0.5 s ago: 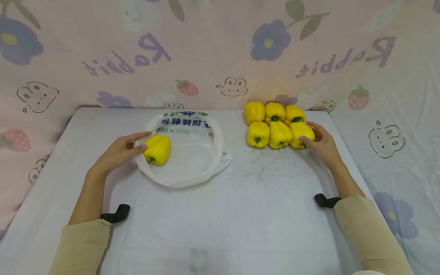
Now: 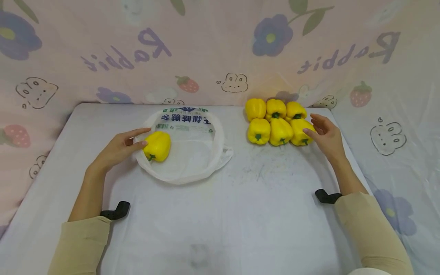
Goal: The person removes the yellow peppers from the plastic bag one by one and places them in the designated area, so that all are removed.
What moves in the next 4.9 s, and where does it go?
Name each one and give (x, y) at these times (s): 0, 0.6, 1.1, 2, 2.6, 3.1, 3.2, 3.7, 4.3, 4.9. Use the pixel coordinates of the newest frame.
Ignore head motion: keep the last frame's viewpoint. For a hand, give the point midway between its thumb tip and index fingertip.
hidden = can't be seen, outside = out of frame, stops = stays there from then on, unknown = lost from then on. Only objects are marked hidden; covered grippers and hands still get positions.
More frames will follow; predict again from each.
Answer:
right hand: (311, 121) (293, 117) (266, 119) (229, 121) (204, 126) (186, 130) (182, 133) (170, 138) (160, 141) (159, 142)

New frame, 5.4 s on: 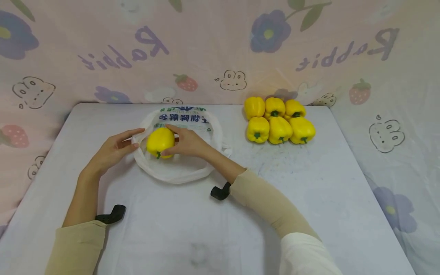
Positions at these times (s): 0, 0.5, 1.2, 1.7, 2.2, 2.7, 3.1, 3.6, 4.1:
yellow bell pepper: (161, 142) (174, 139) (195, 135) (211, 137) (227, 144) (246, 151) (257, 152) (266, 153) (266, 152)
right hand: (163, 139) (176, 136) (199, 132) (214, 133) (232, 140) (251, 149) (263, 150) (272, 151) (273, 150)

